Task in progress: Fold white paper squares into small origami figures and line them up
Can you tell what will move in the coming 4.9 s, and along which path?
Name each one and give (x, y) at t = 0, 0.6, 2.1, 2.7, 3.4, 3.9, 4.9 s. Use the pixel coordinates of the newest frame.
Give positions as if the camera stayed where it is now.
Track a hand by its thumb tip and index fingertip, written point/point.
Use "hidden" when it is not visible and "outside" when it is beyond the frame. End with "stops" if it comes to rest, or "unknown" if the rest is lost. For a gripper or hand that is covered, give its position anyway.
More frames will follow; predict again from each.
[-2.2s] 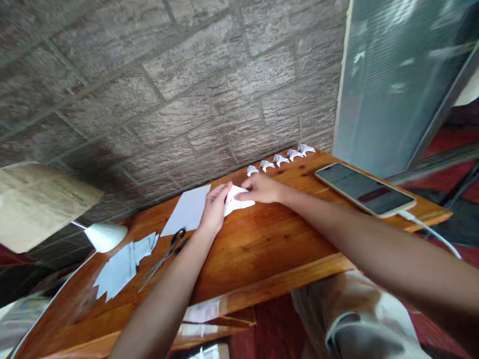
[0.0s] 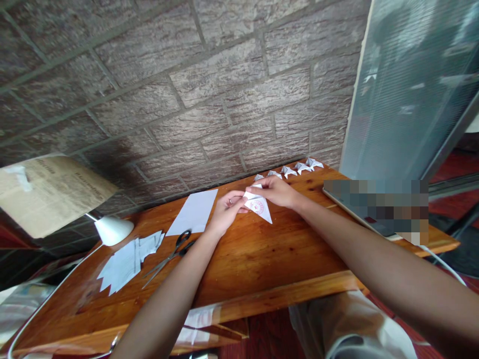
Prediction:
white folded paper with a red stamp: (258, 204) (251, 196) (255, 201) (250, 193) (250, 194) (245, 192) (248, 195)
left hand: (248, 197)/(247, 196) (242, 193)/(241, 193) (247, 194)/(249, 197) (241, 190)/(244, 190) stops
right hand: (247, 190)/(252, 198) (255, 175)/(255, 182) (249, 177)/(235, 185) (250, 186)/(249, 183) (249, 187)/(251, 186) (244, 187)/(244, 191) (244, 188)/(244, 187)

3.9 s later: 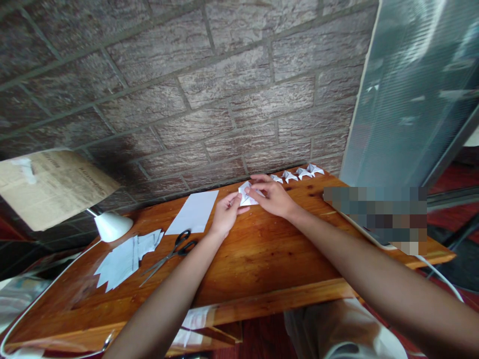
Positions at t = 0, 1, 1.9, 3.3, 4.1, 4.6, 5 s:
white folded paper with a red stamp: (247, 194) (250, 198) (259, 204) (239, 203) stops

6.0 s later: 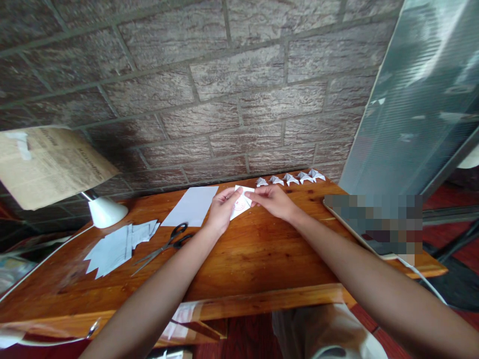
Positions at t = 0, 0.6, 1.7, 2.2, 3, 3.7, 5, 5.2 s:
white folded paper with a red stamp: (242, 201) (240, 200) (241, 199) (238, 199) (242, 199) (245, 198) (249, 211) (253, 212)
left hand: (244, 189)/(244, 190) (241, 188)/(242, 189) (246, 191)/(244, 188) (243, 190)/(241, 187) (247, 192)/(246, 188) (244, 189)/(246, 186) (248, 196)/(247, 193) (251, 199)/(250, 193)
right hand: (245, 196)/(250, 205) (244, 199)/(243, 206) (244, 198)/(248, 204) (245, 200)/(242, 203) (247, 190)/(250, 200) (248, 191)/(248, 183) (251, 196)/(248, 193) (250, 196)/(249, 192)

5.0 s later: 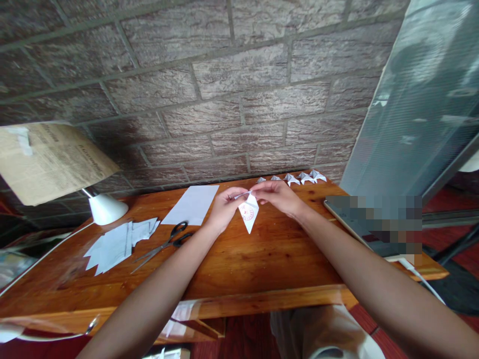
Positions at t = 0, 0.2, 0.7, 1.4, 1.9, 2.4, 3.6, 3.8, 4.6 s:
white folded paper with a red stamp: (249, 210) (253, 212) (254, 208) (251, 210) (251, 210) (254, 209) (256, 199) (257, 196) (253, 195)
left hand: (249, 196)/(247, 192) (252, 199)/(251, 193) (250, 197)/(248, 190) (249, 194)/(248, 193) (251, 199)/(249, 203) (254, 202)/(252, 201) (246, 191)/(250, 192) stops
right hand: (252, 195)/(249, 192) (251, 195)/(250, 191) (251, 196)/(250, 194) (249, 200)/(251, 201) (250, 202)/(251, 202) (252, 200)/(251, 196) (257, 191)/(256, 187) (259, 189)/(257, 185) (256, 183)/(255, 184)

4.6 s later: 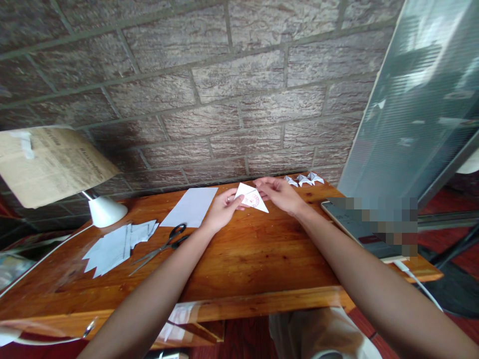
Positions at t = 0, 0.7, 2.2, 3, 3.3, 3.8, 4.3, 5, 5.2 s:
white folded paper with a red stamp: (251, 197) (247, 197) (248, 197) (245, 198) (244, 199) (244, 203) (242, 197) stops
right hand: (254, 185)/(253, 186) (253, 194)/(253, 185) (248, 198)/(251, 198) (248, 200)/(249, 193) (249, 200)/(249, 196) (252, 195)/(248, 195) (249, 201)/(246, 194) stops

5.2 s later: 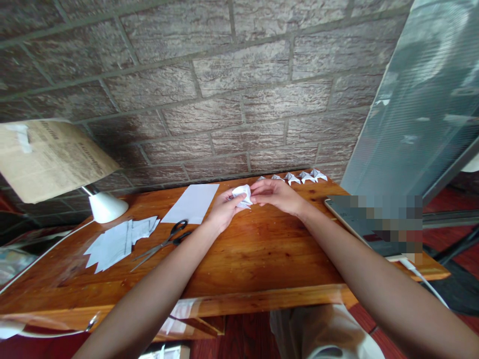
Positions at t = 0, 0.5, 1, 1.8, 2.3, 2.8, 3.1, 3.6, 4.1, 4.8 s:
right hand: (251, 201)/(249, 191) (251, 200)/(250, 190) (252, 201)/(246, 190) (251, 200)/(254, 200) (251, 194)/(251, 198) (254, 188)/(256, 196) (252, 195)/(251, 195) (252, 193)/(251, 181) (253, 191)/(252, 168) (256, 179)/(253, 176)

